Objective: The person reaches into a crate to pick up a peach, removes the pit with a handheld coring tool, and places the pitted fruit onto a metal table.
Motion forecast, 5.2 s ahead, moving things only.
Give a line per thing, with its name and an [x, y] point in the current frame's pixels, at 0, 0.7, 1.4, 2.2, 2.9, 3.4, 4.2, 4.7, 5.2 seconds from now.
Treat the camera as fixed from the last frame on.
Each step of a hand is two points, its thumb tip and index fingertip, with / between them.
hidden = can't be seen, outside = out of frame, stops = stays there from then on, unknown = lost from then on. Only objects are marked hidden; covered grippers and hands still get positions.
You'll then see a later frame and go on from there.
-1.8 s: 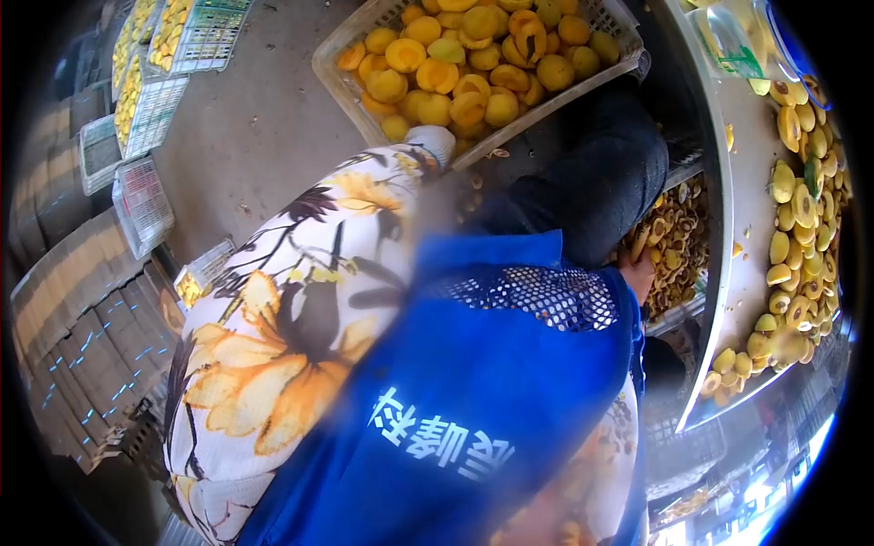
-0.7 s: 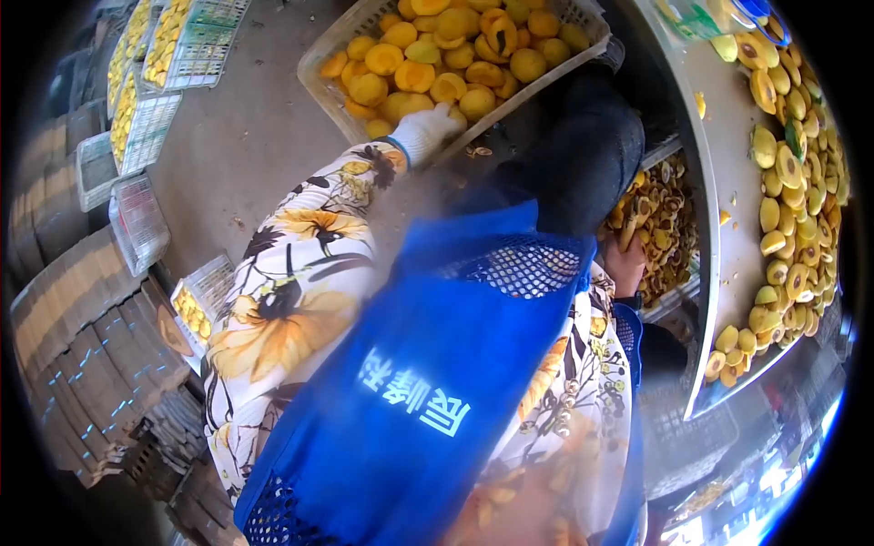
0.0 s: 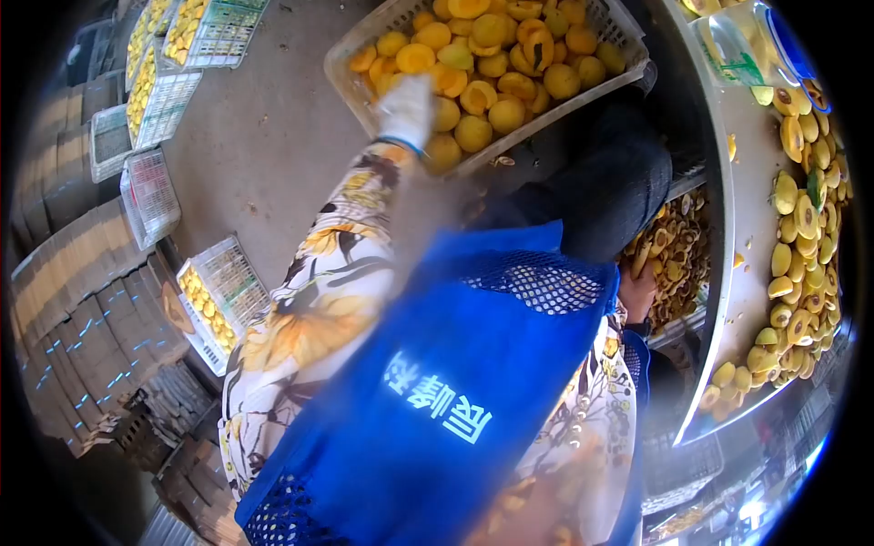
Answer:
wooden-handled coring tool: [640, 259] [636, 252] [636, 246] [629, 230] [631, 210] [634, 208] [646, 219] [646, 220] [653, 210]
left hand: [433, 97]/[430, 83] [409, 127]/[410, 115] [419, 59]/[395, 45] [452, 9]/[439, 1] outside outside outside/[594, 2] [599, 16]/[594, 15] [602, 24]/[598, 26]
right hand: [625, 260]/[638, 255] [622, 255]/[637, 249] [621, 248]/[633, 246] [619, 233]/[628, 231] [622, 213]/[632, 198] [624, 211]/[633, 200] [636, 225]/[647, 210] [636, 225]/[647, 213] [643, 217]/[652, 204]

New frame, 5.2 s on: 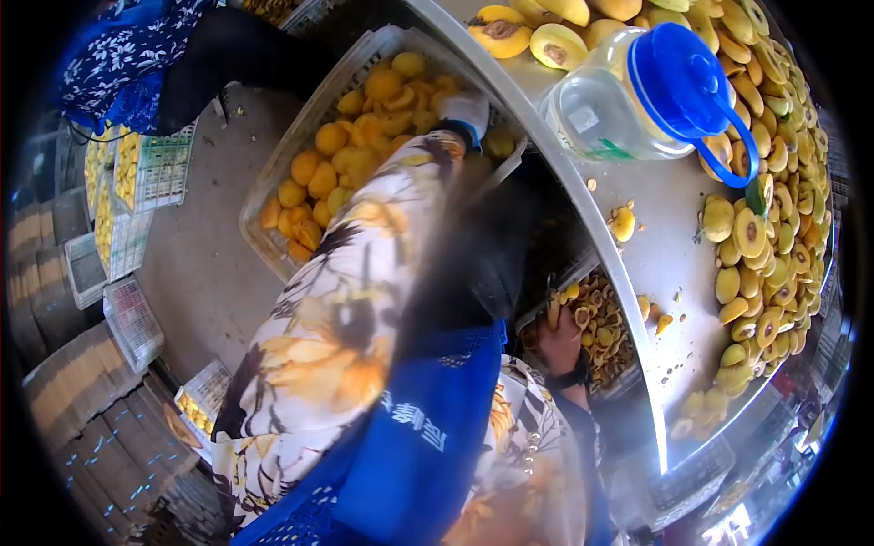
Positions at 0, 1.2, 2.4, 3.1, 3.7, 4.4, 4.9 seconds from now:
wooden-handled coring tool: [553, 310] [546, 290] [545, 310] [532, 315] [533, 335] [526, 342] [524, 343]
left hand: [478, 106]/[476, 109] [454, 98]/[451, 99] [391, 105]/[373, 102] [364, 195]/[343, 182] [324, 278]/[322, 275] [316, 241]/[304, 234] [316, 234]/[314, 231]
right hand: [541, 321]/[552, 303] [540, 305]/[548, 292] [536, 313]/[547, 303] [520, 325]/[531, 311] [519, 344]/[531, 335] [512, 353]/[527, 337] [511, 351]/[524, 342]

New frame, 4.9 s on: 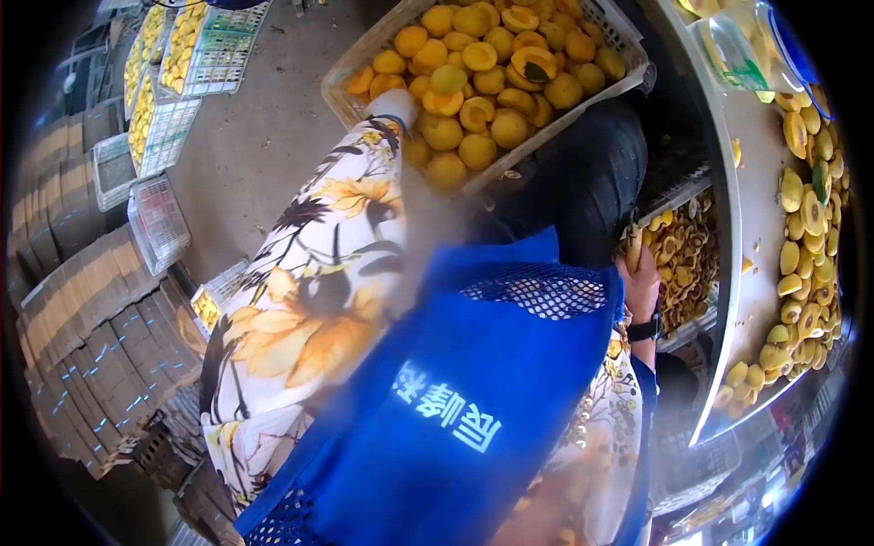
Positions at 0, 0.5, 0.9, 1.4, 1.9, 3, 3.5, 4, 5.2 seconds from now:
wooden-handled coring tool: [634, 247] [632, 243] [633, 235] [641, 241] [640, 247] [648, 257] [644, 251] [644, 247] [653, 240]
left hand: [410, 108]/[405, 107] [386, 81]/[371, 72] [381, 92]/[370, 87] [401, 63]/[381, 64] [419, 35]/[401, 31] [454, 16]/[441, 7] outside outside outside
right hand: [621, 253]/[632, 248] [621, 250]/[632, 237] [621, 241]/[632, 228] [628, 248]/[640, 235] [628, 254]/[639, 243] [636, 260]/[647, 256] [633, 258]/[645, 252] [634, 251]/[646, 244] [641, 243]/[651, 233]

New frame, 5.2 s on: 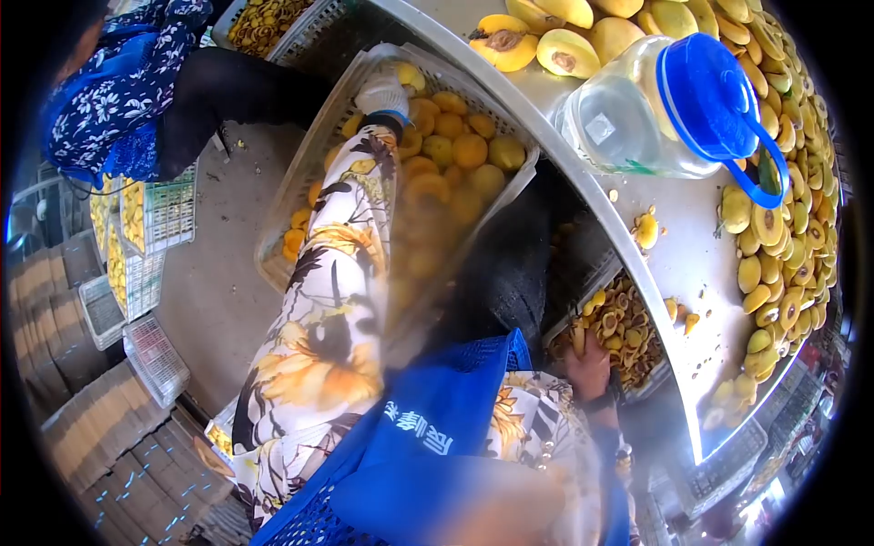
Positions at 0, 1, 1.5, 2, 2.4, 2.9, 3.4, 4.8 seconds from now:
wooden-handled coring tool: [579, 337] [655, 427] [656, 434] [657, 439] [646, 416] [668, 437] hidden hidden
left hand: [412, 82]/[388, 67] [660, 360]/[687, 337] [735, 434]/[750, 426] [723, 438]/[744, 417] [723, 409]/[733, 391] [747, 400]/[756, 382] [758, 374]/[771, 363] [716, 409]/[730, 396]
right hand: [566, 345]/[577, 330] [647, 433]/[663, 424] [672, 447]/[676, 441] [647, 448]/[651, 440] [635, 425]/[640, 417] [658, 447]/[661, 442] [656, 424]/[657, 419] [620, 425]/[625, 421]

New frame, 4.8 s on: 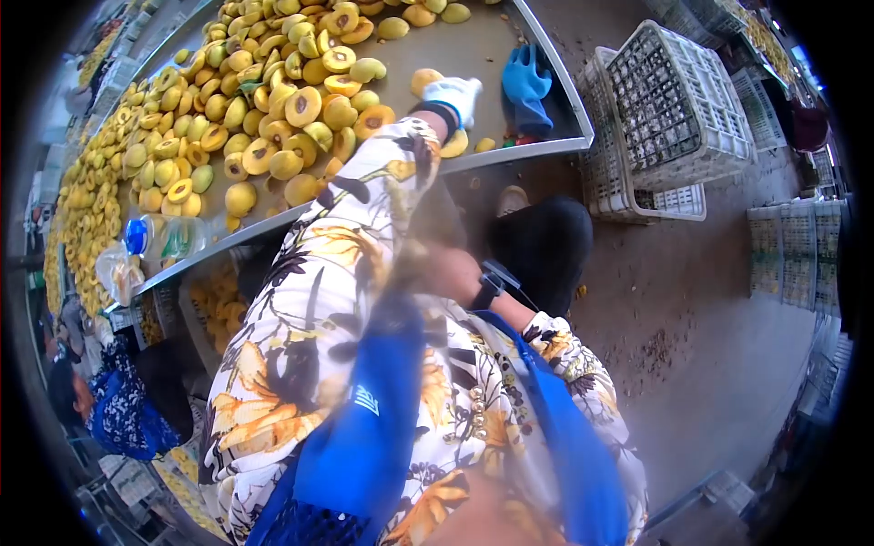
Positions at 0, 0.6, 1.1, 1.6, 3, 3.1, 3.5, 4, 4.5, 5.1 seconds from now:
wooden-handled coring tool: hidden [334, 254] [299, 264] [313, 253] [299, 271] [282, 274] [352, 258] [341, 269] [270, 255] [311, 246]
yellow peach half: hidden [271, 246] [265, 267] [281, 259] [300, 233] [274, 234] [200, 325] hidden hidden hidden
round yellow peach: [240, 199] [240, 199] [240, 199] [240, 199] [240, 199] [240, 199] [240, 199] [243, 191] [260, 254] [297, 271]
left hand: [474, 117]/[470, 92] [232, 236]/[264, 221] [237, 263]/[248, 244] [252, 249]/[267, 232] [288, 227]/[290, 214] [274, 232]/[274, 220] [186, 308]/[198, 306] [248, 200]/[230, 186] [226, 225]/[254, 239] [271, 272]/[286, 253]
right hand: [424, 267]/[429, 258] [339, 278]/[351, 263] [308, 290]/[319, 280] [322, 279]/[334, 271] [304, 296]/[306, 292] [292, 300]/[292, 299] [364, 268]/[366, 260] [347, 284]/[355, 272] [274, 270]/[258, 243] [305, 269]/[313, 254]

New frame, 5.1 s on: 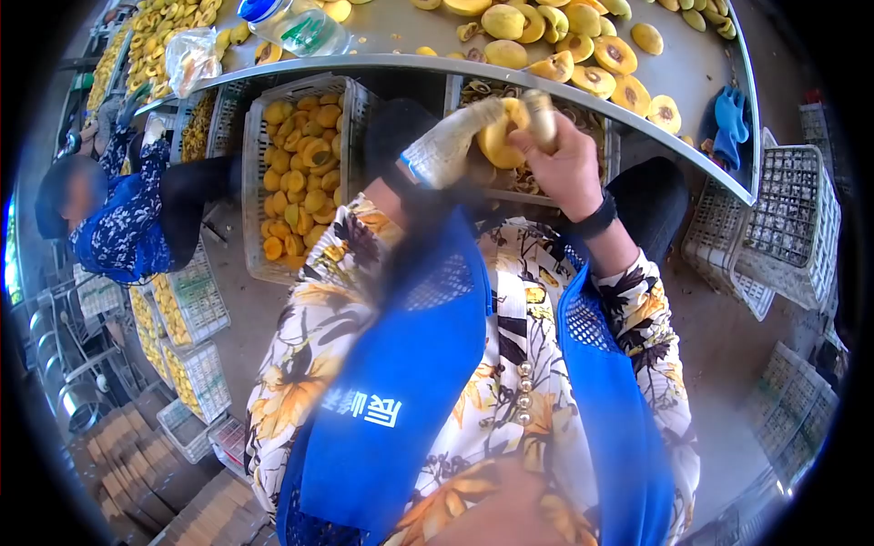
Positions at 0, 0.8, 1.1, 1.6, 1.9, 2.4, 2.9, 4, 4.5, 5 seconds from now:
wooden-handled coring tool: [541, 119] [532, 154] [526, 158] [528, 147] [521, 157] [518, 145] [521, 149] [525, 132] [536, 135] [523, 146]
round yellow peach: [505, 134] [512, 135] [509, 139] [512, 131] [505, 124] [498, 117] [519, 117] [495, 104] [524, 109] [529, 114]
left hand: [498, 113]/[518, 105] [496, 93]/[516, 99] [504, 98]/[520, 102] [521, 103]/[513, 91] [526, 119]/[509, 100] [478, 83]/[504, 92] [510, 91]/[512, 89] [467, 77]/[494, 80] [506, 101]/[507, 83] [517, 93]/[508, 92]
right hand: [517, 138]/[532, 128] [530, 179]/[547, 174] [530, 191]/[540, 182] [517, 168]/[524, 163] [510, 182]/[510, 181] [513, 167]/[521, 162] [507, 177]/[514, 178] [512, 150]/[533, 147] [521, 153]/[541, 153] [520, 173]/[531, 163]

